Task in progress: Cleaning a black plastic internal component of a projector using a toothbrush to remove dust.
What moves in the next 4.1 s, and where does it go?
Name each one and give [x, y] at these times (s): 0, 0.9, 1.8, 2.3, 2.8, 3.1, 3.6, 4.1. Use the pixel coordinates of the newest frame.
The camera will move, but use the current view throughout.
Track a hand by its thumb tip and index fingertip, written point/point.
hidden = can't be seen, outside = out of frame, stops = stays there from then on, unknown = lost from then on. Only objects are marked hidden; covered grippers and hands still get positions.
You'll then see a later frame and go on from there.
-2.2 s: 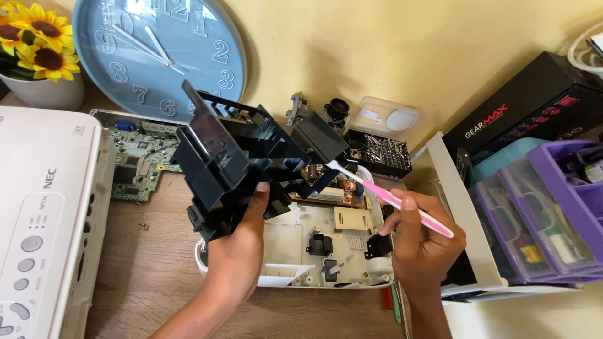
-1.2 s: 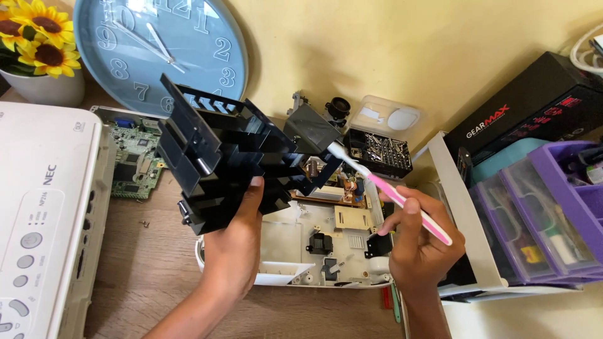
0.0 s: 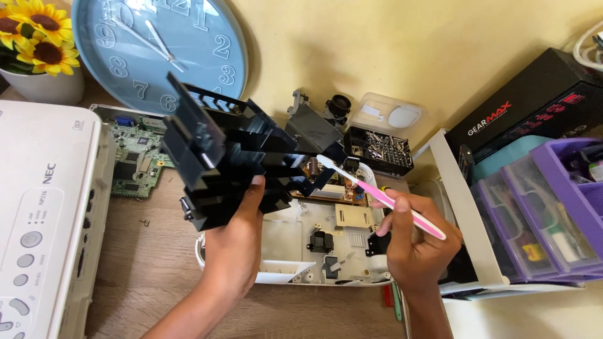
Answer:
left hand: [258, 179]/[243, 150] [257, 176]/[244, 149] [256, 175]/[242, 150] [254, 174]/[245, 153] [254, 175]/[243, 149] [253, 174]/[241, 149] [250, 173]/[236, 152] [248, 174]/[230, 150]

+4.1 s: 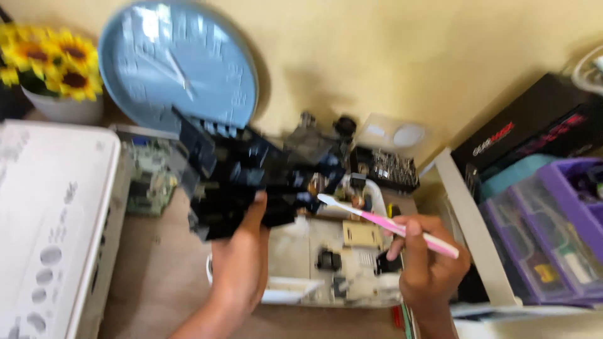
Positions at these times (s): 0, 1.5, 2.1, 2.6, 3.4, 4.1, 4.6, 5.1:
black plastic projector component: [250, 176] [249, 177] [249, 179] [249, 178] [243, 178] [246, 178] [260, 184] [262, 184]
pink and white toothbrush: [388, 224] [385, 225] [392, 218] [390, 218] [381, 229] [385, 234] [405, 236] [403, 241]
left hand: [261, 195]/[243, 171] [264, 194]/[247, 171] [260, 194]/[241, 173] [260, 194]/[242, 173] [254, 193]/[237, 170] [259, 194]/[246, 171] [267, 200]/[257, 178] [270, 199]/[266, 181]
right hand: [415, 223]/[397, 223] [413, 223]/[393, 224] [414, 224]/[397, 221] [411, 224]/[395, 223] [403, 231]/[386, 230] [414, 234]/[393, 234] [435, 233]/[409, 238] [444, 235]/[412, 238]

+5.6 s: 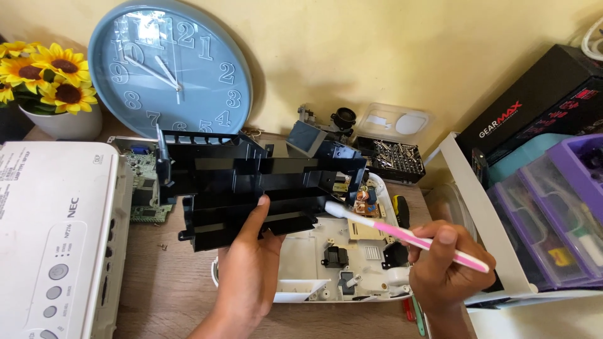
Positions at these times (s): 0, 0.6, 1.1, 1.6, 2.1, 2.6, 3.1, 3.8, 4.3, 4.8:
black plastic projector component: [258, 186] [267, 185] [332, 221] [340, 241] [335, 240] [330, 238] [330, 234] [325, 234] [321, 235] [322, 196]
pink and white toothbrush: [406, 235] [423, 238] [416, 161] [380, 190] [383, 180] [375, 182] [390, 182] [386, 184] [383, 186] [393, 174]
left hand: [266, 199]/[269, 184] [247, 207]/[269, 192] [267, 226]/[283, 195] [235, 193]/[303, 178] [253, 172]/[297, 174] [251, 177]/[300, 200] [255, 186]/[256, 183] [261, 182]/[311, 180] [253, 187]/[295, 180] [286, 209]/[269, 164]
right hand: [448, 232]/[420, 236] [482, 236]/[444, 239] [500, 226]/[443, 212] [438, 246]/[405, 231] [439, 296]/[397, 237] [402, 280]/[393, 234] [406, 285]/[397, 244] [400, 281]/[386, 243] [397, 273]/[380, 236] [419, 222]/[396, 206]

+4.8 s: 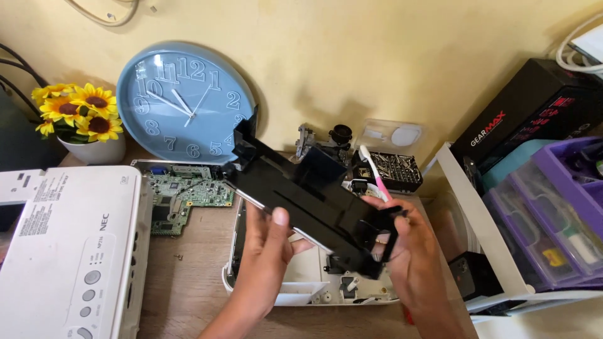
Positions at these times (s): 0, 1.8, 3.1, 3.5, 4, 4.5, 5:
black plastic projector component: [316, 202] [305, 229] [331, 228] [279, 199] [271, 197] stops
pink and white toothbrush: [379, 181] [368, 256] [405, 185] [374, 215] [354, 257] [363, 246] [362, 239]
left hand: [282, 214]/[269, 177] outside/[353, 292] [296, 224]/[315, 210] [253, 210]/[261, 194] [265, 214]/[272, 193] [271, 212]/[276, 186] [250, 197]/[258, 183]
right hand: [402, 222]/[384, 210] [384, 219]/[369, 240] [394, 217]/[390, 191] [385, 242]/[371, 232] [370, 262]/[355, 253] [381, 253]/[358, 246] [375, 239]/[360, 238]

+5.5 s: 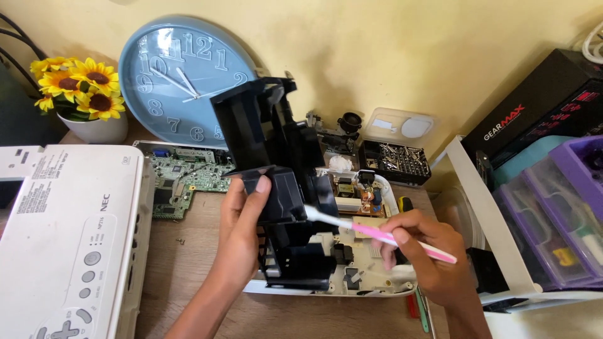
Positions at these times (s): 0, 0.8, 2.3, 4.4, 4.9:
black plastic projector component: [281, 186] [294, 200] [303, 202] [370, 196] [356, 225]
pink and white toothbrush: [380, 234] [390, 234] [383, 233] [376, 266] [412, 205]
right hand: [394, 235]/[381, 236] [421, 221]/[394, 238] [412, 214]/[397, 235] [379, 239]/[391, 198] [392, 219]/[378, 216]

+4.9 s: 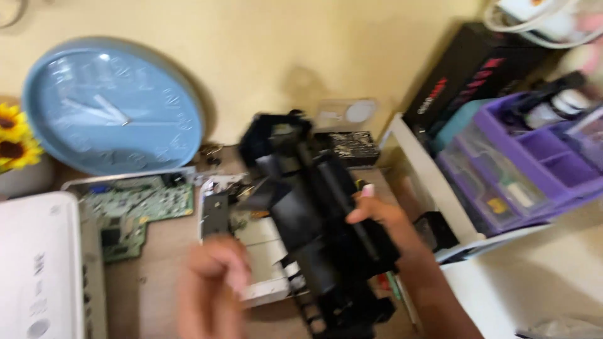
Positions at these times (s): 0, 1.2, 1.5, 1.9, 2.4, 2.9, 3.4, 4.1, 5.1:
black plastic projector component: [320, 226] [245, 217] [243, 225] [261, 230] [258, 227] [260, 226] [261, 226] [264, 228] [260, 231]
pink and white toothbrush: [367, 196] [400, 243] [358, 230] [358, 228] [362, 227] [353, 234] [353, 234] [353, 232] [350, 247]
left hand: [231, 255]/[227, 239] [218, 239]/[226, 219] [229, 252]/[235, 230] [248, 249]/[248, 224] [252, 243]/[253, 218] [253, 237]/[253, 213] [253, 235]/[254, 213] [253, 237]/[247, 218] [255, 242]/[259, 217]
right hand: [352, 213]/[339, 212] [437, 176]/[387, 216] [379, 216]/[363, 227] [366, 225]/[360, 228] [364, 228]/[366, 232] [355, 230]/[355, 238] [350, 236]/[353, 245] [352, 235]/[356, 242] [351, 243]/[351, 252]

